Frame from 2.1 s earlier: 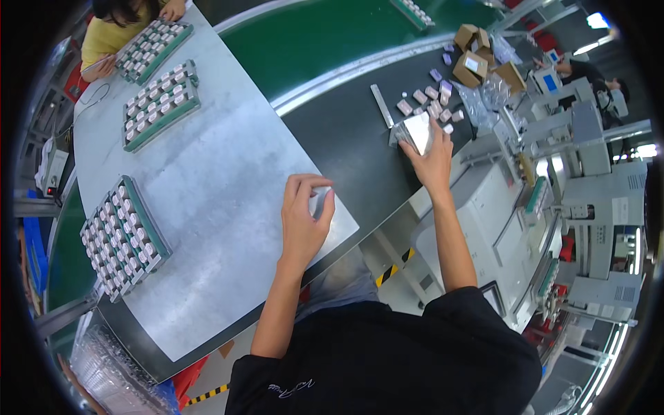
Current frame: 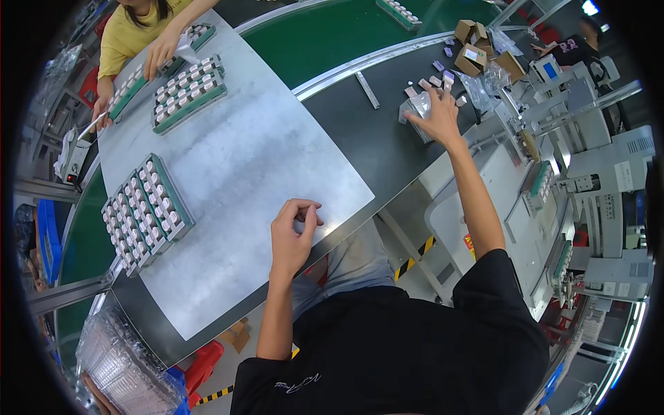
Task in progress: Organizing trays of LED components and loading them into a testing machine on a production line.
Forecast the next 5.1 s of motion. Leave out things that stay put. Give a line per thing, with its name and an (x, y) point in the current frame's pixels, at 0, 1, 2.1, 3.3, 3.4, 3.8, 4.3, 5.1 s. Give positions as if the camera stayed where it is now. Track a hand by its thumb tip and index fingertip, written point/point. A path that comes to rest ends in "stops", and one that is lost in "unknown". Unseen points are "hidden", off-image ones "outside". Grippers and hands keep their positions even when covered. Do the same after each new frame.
clear plastic bag of stacked metal strips: (416, 112) (431, 132) (415, 117) (419, 113) (421, 113) (419, 110) (430, 106) (430, 111)
green tray of white components: (191, 104) (191, 104) (191, 104) (191, 104) (191, 104) (191, 104) (191, 104) (189, 154)
right hand: (411, 111)/(425, 84) (424, 141)/(449, 121) (452, 115)/(452, 107) (486, 109)/(474, 100) (485, 111)/(474, 100) (470, 108)/(468, 102) (472, 106)/(475, 97) (239, 176)/(251, 130)

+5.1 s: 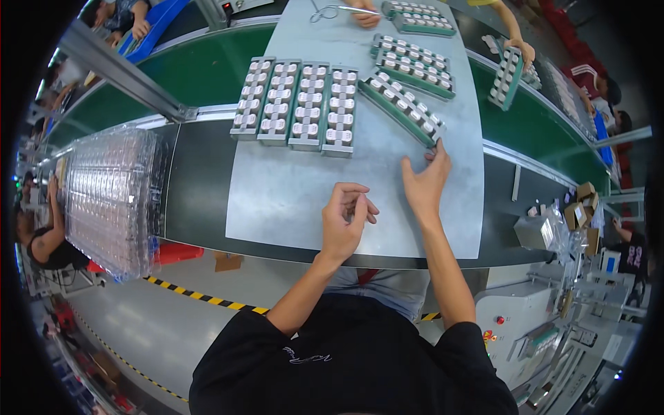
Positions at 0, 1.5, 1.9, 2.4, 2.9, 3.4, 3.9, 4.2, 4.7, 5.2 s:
green tray of white components: (402, 107) (373, 117) stops
green tray of white components: (413, 75) (423, 73) (438, 85) (432, 97) (422, 109) (405, 113) stops
green tray of white components: (411, 52) (411, 52) (411, 52) (411, 52) (411, 52) (411, 52) (411, 52) (413, 57) (458, 140) (459, 142)
left hand: (365, 197)/(366, 190) (253, 170)/(251, 164) (262, 166)/(255, 161) (262, 158)/(257, 152) (256, 165)/(254, 160) (255, 169)/(253, 164) (250, 177)/(247, 171) (255, 172)/(252, 167) (248, 172)/(244, 166) (240, 173)/(234, 168)
right hand: (406, 157)/(444, 137) (435, 97)/(472, 72) (440, 108)/(468, 88) (411, 134)/(439, 123) (400, 139)/(437, 116) (404, 159)/(419, 121) (427, 142)/(438, 104) (428, 82)/(448, 52) (442, 179)/(480, 162) (440, 185)/(476, 159)

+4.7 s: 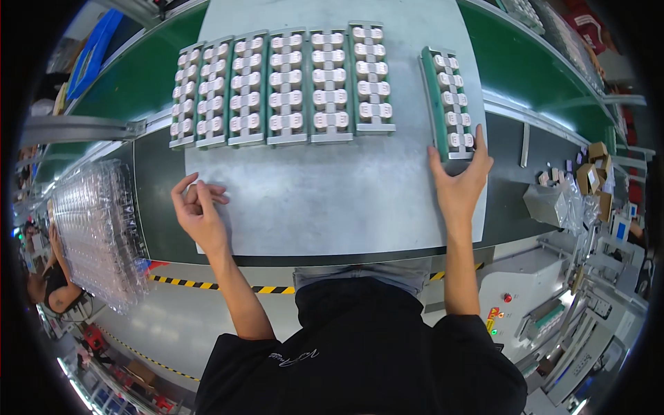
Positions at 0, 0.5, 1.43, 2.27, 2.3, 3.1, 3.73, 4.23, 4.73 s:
green tray of white components: (449, 103) (450, 106) (405, 79) (404, 77) (404, 77) (404, 77) (404, 77) (411, 74) (415, 80)
green tray of white components: (546, 320) (546, 320) (546, 320) (549, 319) (548, 320) (523, 344) (504, 316) (111, 76) (145, 75)
left hand: (202, 181)/(197, 175) (195, 184)/(189, 179) (196, 158)/(190, 149) (190, 153)/(174, 151) (191, 152)/(174, 148) (487, 305)/(481, 303) (491, 337)/(506, 286) (122, 70)/(125, 72) (159, 72)/(150, 84)
right hand: (433, 150)/(480, 126) (431, 158)/(475, 124) (384, 135)/(441, 96) (536, 308)/(538, 330) (535, 309)/(538, 331) (507, 336)/(508, 347) (449, 332)/(488, 331) (400, 144)/(442, 108) (404, 143)/(447, 102)

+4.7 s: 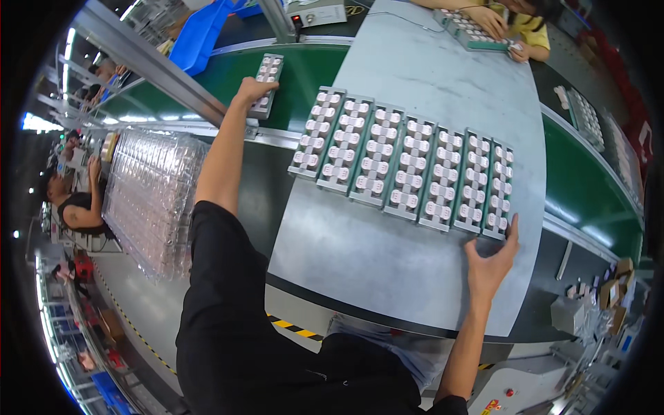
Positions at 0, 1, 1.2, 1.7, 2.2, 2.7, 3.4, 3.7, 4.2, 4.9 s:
green tray of white components: (499, 190) (489, 286) (478, 303) (468, 384) outside outside outside stops
green tray of white components: (266, 84) (272, 82) (292, 132) hidden hidden hidden hidden hidden hidden hidden
left hand: (277, 88)/(264, 94) (274, 75)/(251, 70) (370, 261)/(381, 268) (469, 365)/(477, 362) outside (521, 414)/outside (510, 407)/(492, 414) (508, 390)/(493, 399) (468, 344)/(450, 351) (460, 341)/(445, 347)
right hand: (476, 241)/(518, 215) (465, 324)/(501, 311) (449, 328)/(486, 330) (427, 390)/(467, 391) outside outside outside outside outside outside

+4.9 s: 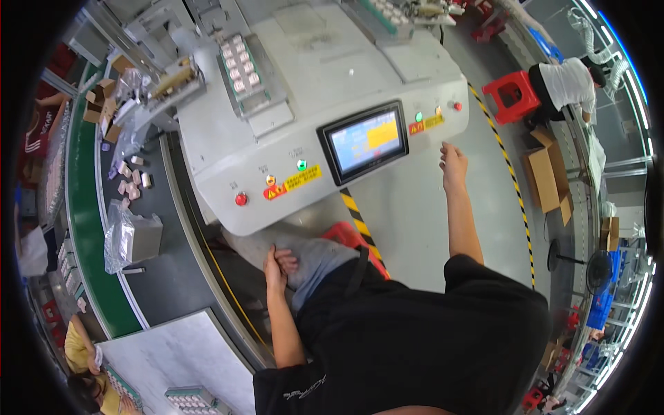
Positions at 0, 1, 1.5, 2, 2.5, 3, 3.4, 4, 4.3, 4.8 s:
ribbed metal strip: (132, 271) (132, 271) (132, 271) (132, 271) (132, 271) (132, 271) (132, 271) (129, 268) (132, 275) (169, 373)
left hand: (272, 246)/(288, 253) (261, 254)/(277, 258) (257, 259)/(272, 261) (260, 267)/(279, 268) (279, 253)/(302, 255) (305, 241)/(326, 247) (295, 250)/(315, 251) (300, 282)/(312, 275) (236, 352)/(240, 338) (160, 385)/(151, 376)
right hand: (446, 144)/(443, 148) (449, 34)/(436, 27) (582, 381)/outside outside outside outside outside (136, 275)/(126, 260) (133, 278)/(131, 269) (169, 375)/(159, 370)

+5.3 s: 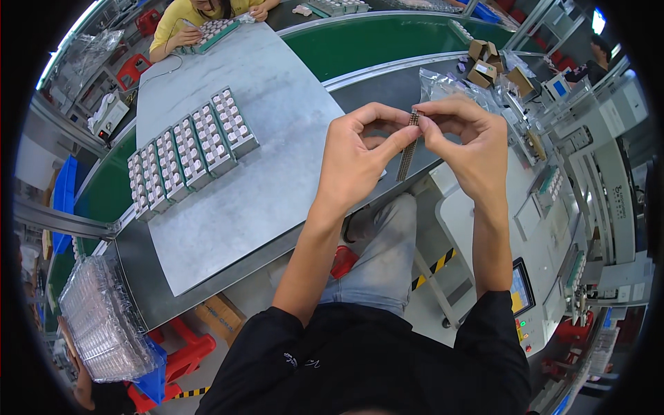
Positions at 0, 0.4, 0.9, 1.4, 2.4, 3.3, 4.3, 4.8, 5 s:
ribbed metal strip: (407, 148) (408, 151) (385, 120) (410, 120) (415, 113) (370, 113) (355, 104) stops
ribbed metal strip: hidden hidden (433, 132) (479, 138) (449, 169) (490, 172) (486, 178) (495, 213) (509, 231)
left hand: (417, 132)/(411, 122) (416, 133)/(412, 125) (371, 100)/(377, 103) (398, 103)/(417, 106) (438, 135)/(436, 132) (378, 108)/(355, 88) (486, 187)/(488, 183) (487, 195)/(492, 159) (517, 215)/(520, 190)
right hand: (423, 123)/(419, 108) (420, 121)/(419, 109) (455, 119)/(449, 106) (512, 155)/(515, 142) (440, 148)/(432, 164) (500, 153)/(493, 145) (498, 153)/(493, 143) (506, 187)/(501, 174) (521, 209)/(521, 200)

